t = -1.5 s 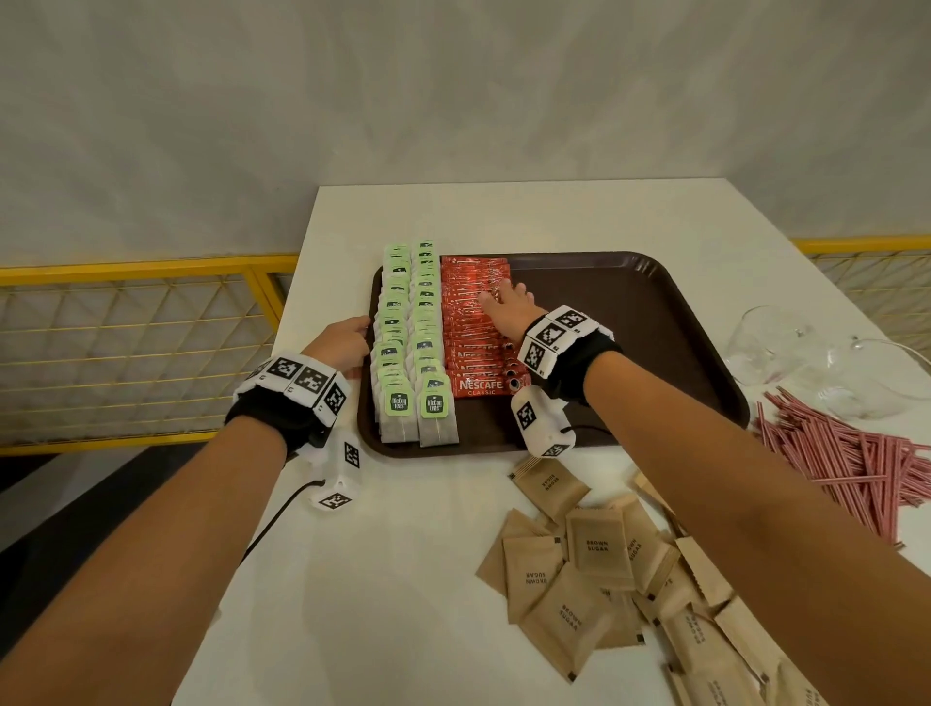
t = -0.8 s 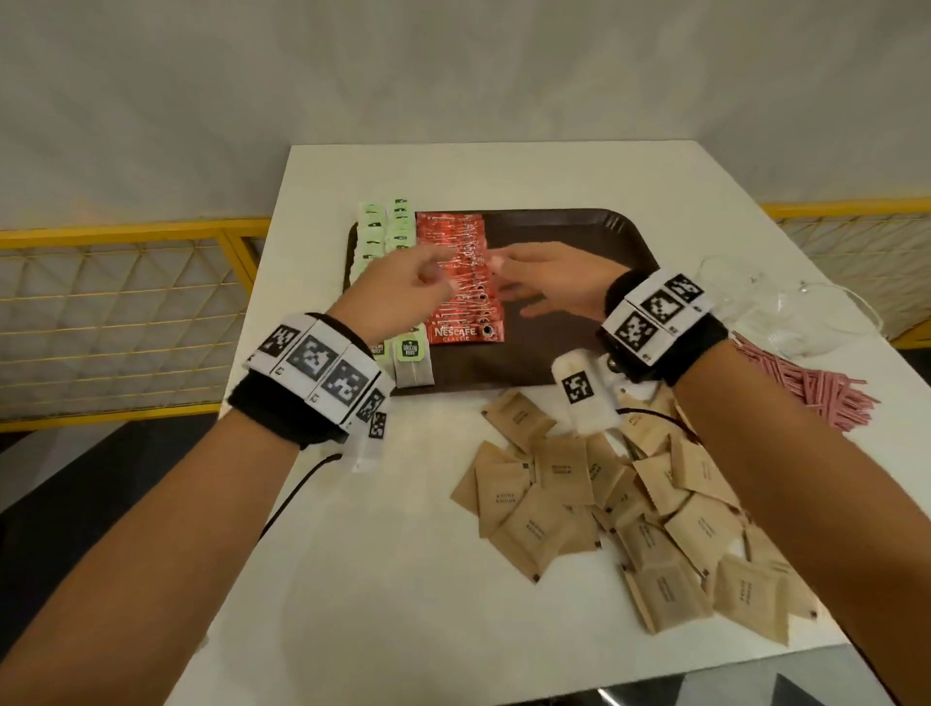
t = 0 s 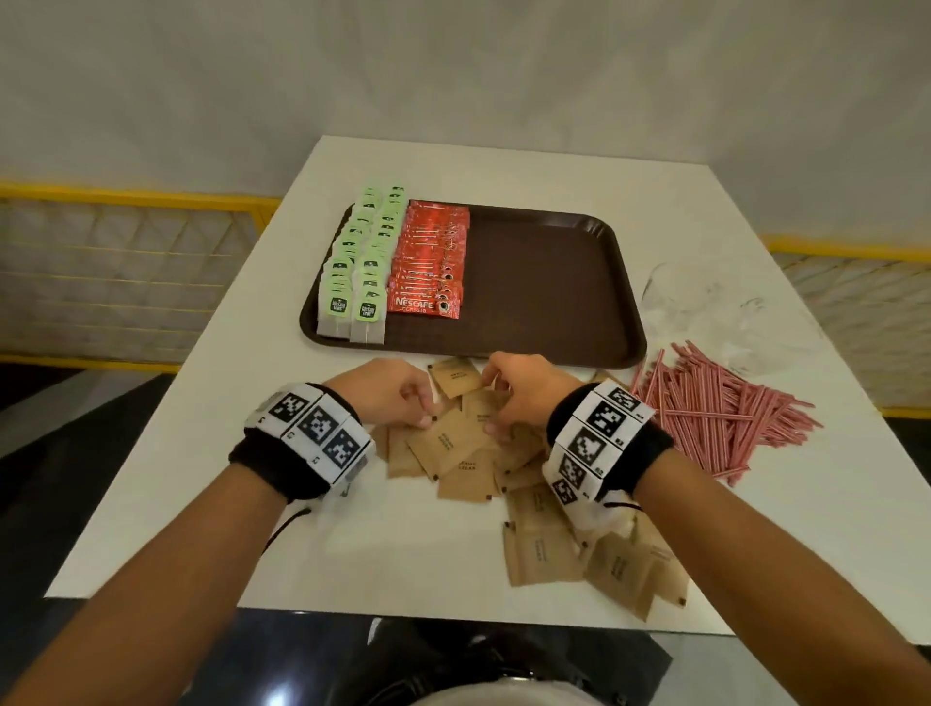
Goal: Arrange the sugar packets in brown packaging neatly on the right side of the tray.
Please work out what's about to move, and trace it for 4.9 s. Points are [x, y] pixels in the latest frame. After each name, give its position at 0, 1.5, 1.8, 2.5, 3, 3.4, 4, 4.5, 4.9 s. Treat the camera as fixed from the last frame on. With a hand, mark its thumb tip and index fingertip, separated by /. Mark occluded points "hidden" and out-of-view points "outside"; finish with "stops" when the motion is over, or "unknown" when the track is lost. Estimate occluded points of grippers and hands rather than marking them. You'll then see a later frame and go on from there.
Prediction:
brown sugar packet: [448, 440] [443, 200] [470, 181] [490, 194] [490, 210] [493, 219] [495, 220] [495, 222] [487, 221]
brown sugar packet: [487, 413] [490, 228] [509, 195] [522, 209] [516, 215] stops
left hand: [432, 427]/[436, 410] [447, 190]/[458, 180] [473, 168]/[477, 162] [474, 185]/[487, 176] [482, 189]/[487, 188] [487, 232]/[497, 194] [486, 215]/[492, 193] [484, 210]/[494, 188] [486, 190]/[490, 162]
right hand: [486, 431]/[484, 384] [498, 245]/[500, 223] [506, 218]/[512, 188] [532, 203]/[513, 195] [522, 199]/[524, 193] [519, 207]/[512, 199] [520, 210]/[513, 198] [519, 215]/[522, 193] [533, 208]/[535, 192]

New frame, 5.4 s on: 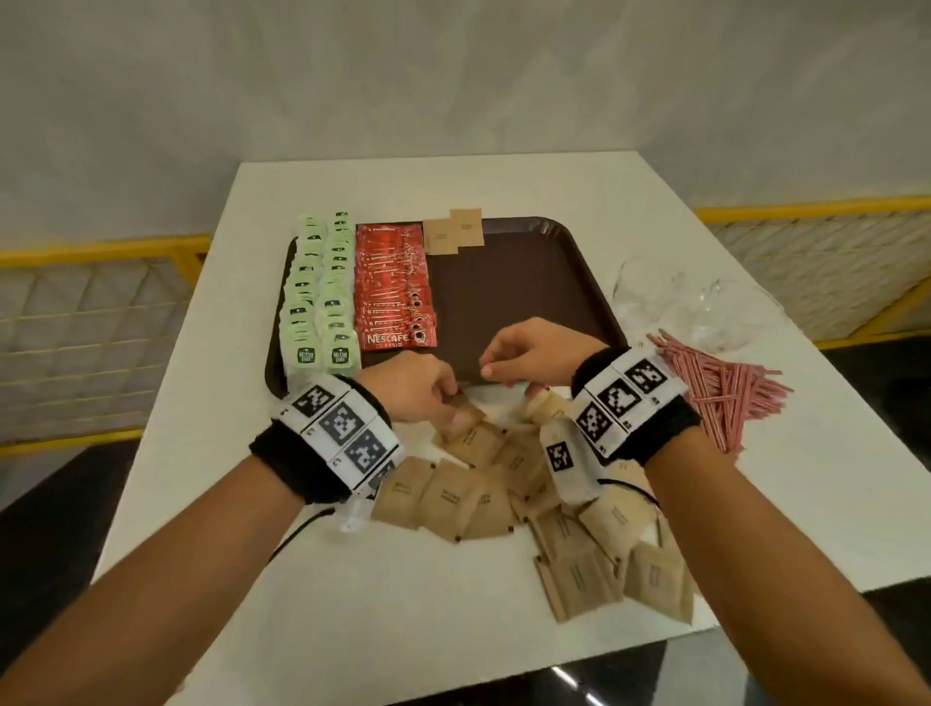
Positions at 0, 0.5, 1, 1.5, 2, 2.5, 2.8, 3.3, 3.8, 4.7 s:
brown sugar packet: [458, 418] [456, 430] [445, 438] [450, 435] [386, 359] [414, 346] [425, 282] [448, 245] stops
brown sugar packet: hidden hidden [503, 468] [494, 461] [464, 402] [469, 350] [480, 278] [481, 240] [474, 241] [465, 244]
left hand: [463, 412]/[459, 389] [454, 470]/[450, 410] [426, 429]/[425, 412] [444, 454]/[446, 426] [389, 364]/[391, 327] [400, 337]/[412, 320] [411, 265]/[416, 257] [437, 227]/[439, 223] [451, 250]/[442, 223] [434, 244]/[433, 233]
right hand: [480, 373]/[480, 369] [472, 459]/[483, 431] [470, 463]/[475, 420] [466, 468]/[465, 414] [482, 405]/[471, 386] [481, 350]/[471, 337] [489, 279]/[488, 270] [496, 235]/[492, 229] [489, 234]/[483, 237] [485, 228]/[484, 224]

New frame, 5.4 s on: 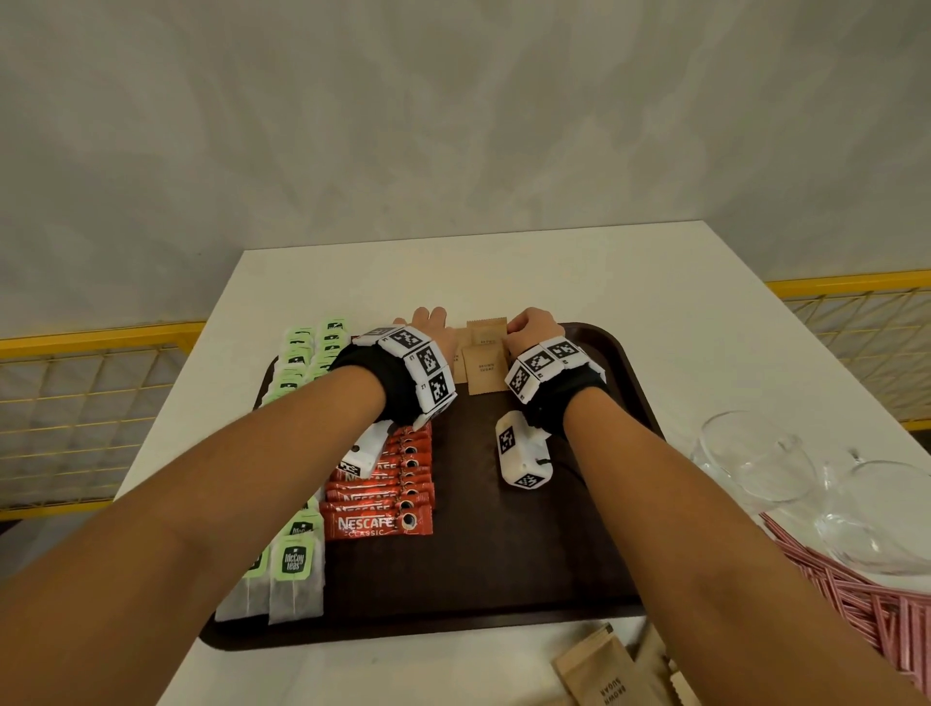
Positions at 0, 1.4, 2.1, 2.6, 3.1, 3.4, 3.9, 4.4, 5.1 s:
brown sugar packet: [599, 671] [599, 671] [599, 671] [599, 671] [599, 671] [599, 671] [599, 671] [599, 671] [565, 634]
left hand: [440, 358]/[440, 345] [443, 355]/[445, 344] [439, 355]/[443, 343] [433, 355]/[439, 349] [437, 355]/[439, 345] [436, 360]/[439, 349] [466, 366]/[463, 325] outside/[506, 666] outside
right hand: [517, 336]/[510, 329] [486, 382]/[508, 376] [486, 351]/[506, 344] [495, 345]/[512, 337] [496, 349]/[503, 349] [486, 346]/[505, 346] [497, 333]/[506, 326] [565, 652]/[584, 618] [574, 664]/[587, 675]

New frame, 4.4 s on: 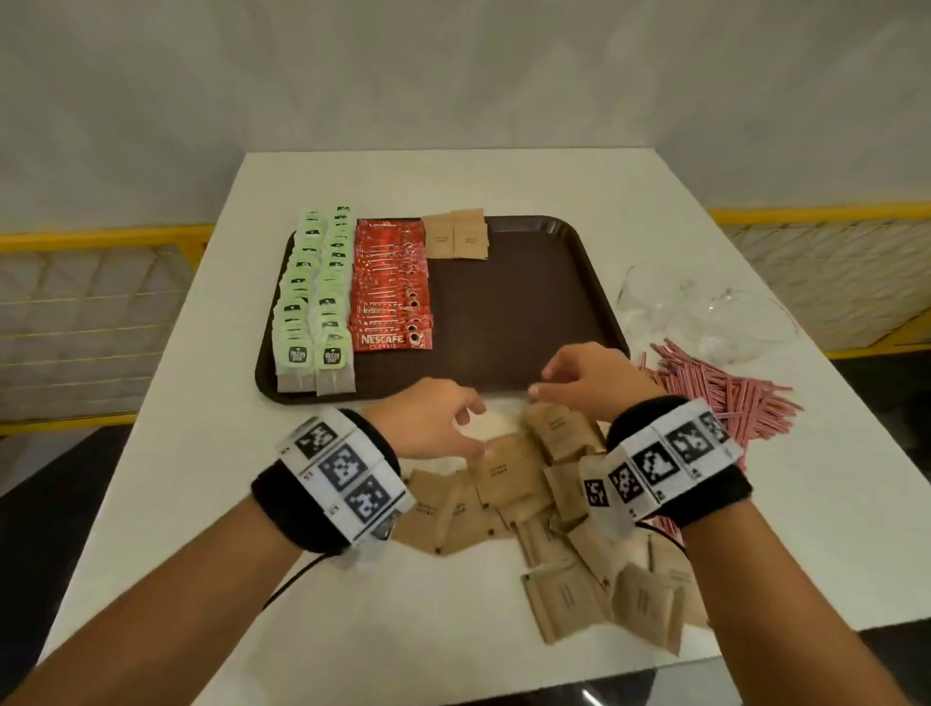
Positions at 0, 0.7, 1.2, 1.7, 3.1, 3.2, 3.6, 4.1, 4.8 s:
brown sugar packet: [499, 469] [471, 435] [453, 291] [450, 252] [452, 254] [452, 252] [451, 248] [452, 250] [443, 248]
brown sugar packet: [560, 429] [528, 388] [508, 298] [491, 224] [475, 252] stops
left hand: [496, 452]/[488, 406] [465, 421]/[467, 417] [439, 277]/[452, 267] [441, 233]/[453, 229] [451, 270]/[452, 238] [450, 265]/[449, 234] [451, 261]/[446, 233] [449, 259]/[447, 231] [453, 298]/[451, 282]
right hand: [527, 386]/[540, 378] [533, 392]/[541, 395] [513, 307]/[509, 301] [500, 225]/[494, 222] [480, 244]/[484, 230] [480, 243]/[484, 228] [481, 239]/[488, 222] [483, 245]/[493, 231] [444, 282]/[446, 274]

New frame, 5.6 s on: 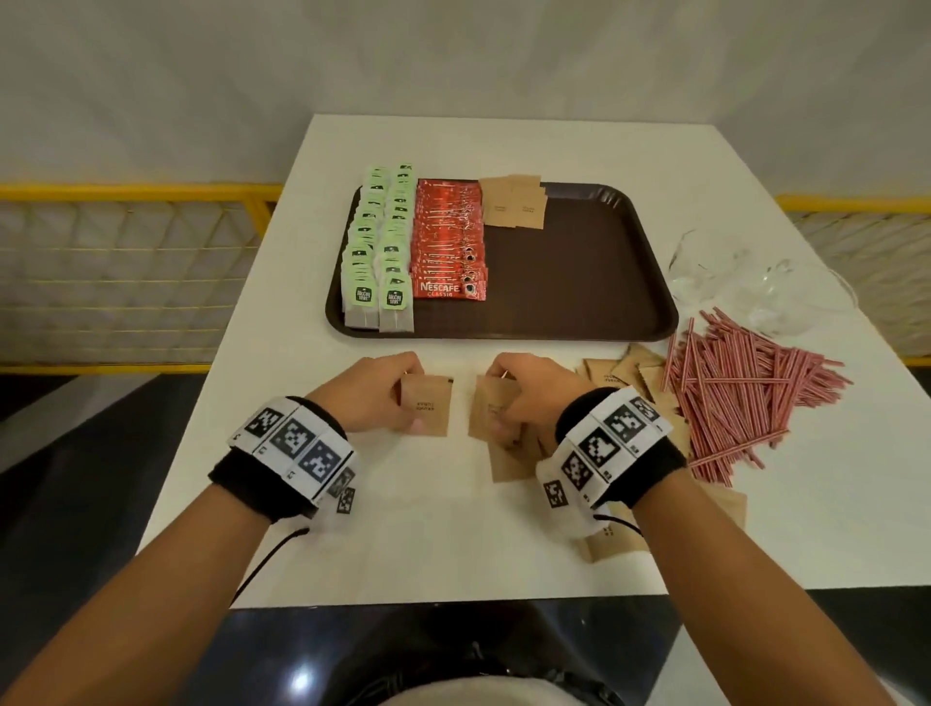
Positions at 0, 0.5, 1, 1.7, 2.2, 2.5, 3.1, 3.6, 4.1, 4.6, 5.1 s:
brown sugar packet: [425, 405] [438, 354] [467, 242] [498, 205] [505, 215] stops
brown sugar packet: [495, 408] [502, 360] [528, 295] [553, 212] [542, 218] [540, 212] [530, 217] stops
left hand: [422, 426]/[421, 395] [440, 370]/[450, 340] [456, 233]/[462, 230] [496, 194]/[493, 186] [493, 201]/[500, 195] [497, 206]/[497, 198] [507, 221]/[500, 206] [510, 236]/[502, 198] [516, 236]/[513, 207] stops
right hand: [497, 421]/[486, 383] [506, 372]/[499, 360] [530, 310]/[522, 278] [541, 216]/[539, 209] [545, 209]/[540, 213] [550, 213]/[549, 199] [539, 220]/[544, 222] [532, 209]/[548, 206] [539, 214]/[537, 211] [534, 218]/[551, 198] [542, 216]/[549, 200]

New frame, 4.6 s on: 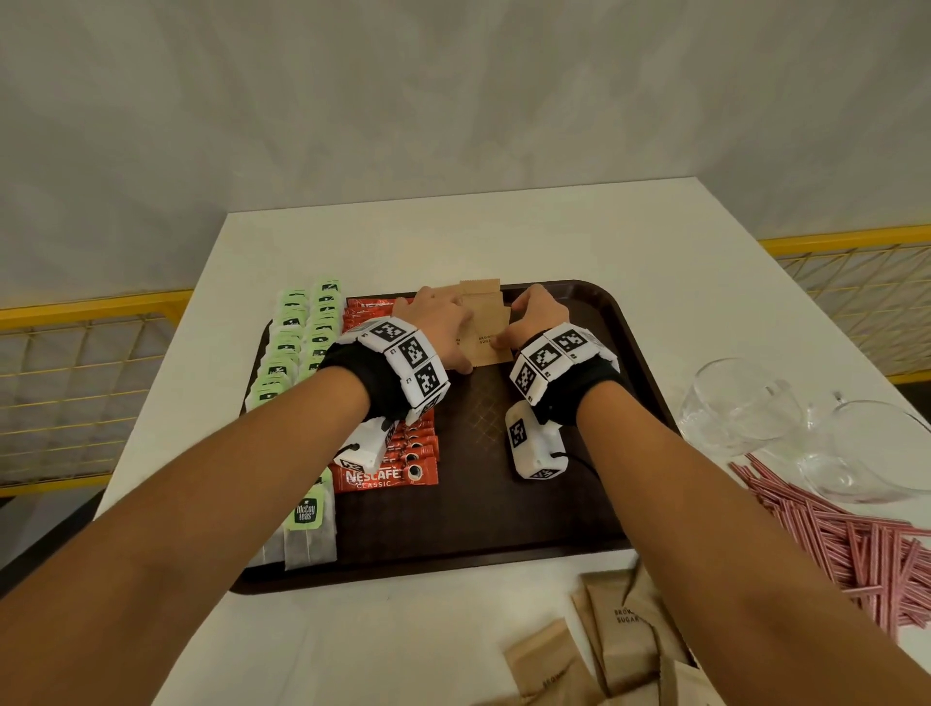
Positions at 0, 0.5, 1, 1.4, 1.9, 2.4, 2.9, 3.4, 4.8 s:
brown sugar packet: outside outside outside outside outside outside [575, 686] [476, 623] [455, 358]
brown sugar packet: outside outside outside outside outside outside [674, 681] [563, 605] [496, 355]
left hand: [475, 366]/[469, 319] [471, 367]/[462, 323] [473, 366]/[461, 320] [483, 357]/[467, 296] outside/[562, 613] outside/[549, 657] outside/[563, 628] [471, 586]/[471, 586] [434, 348]/[442, 330]
right hand: [496, 340]/[515, 312] [507, 335]/[514, 309] [511, 337]/[505, 323] [525, 324]/[525, 306] [652, 658]/[639, 602] outside/[657, 651] [664, 628]/[665, 644] [576, 584]/[554, 556] [514, 353]/[497, 346]

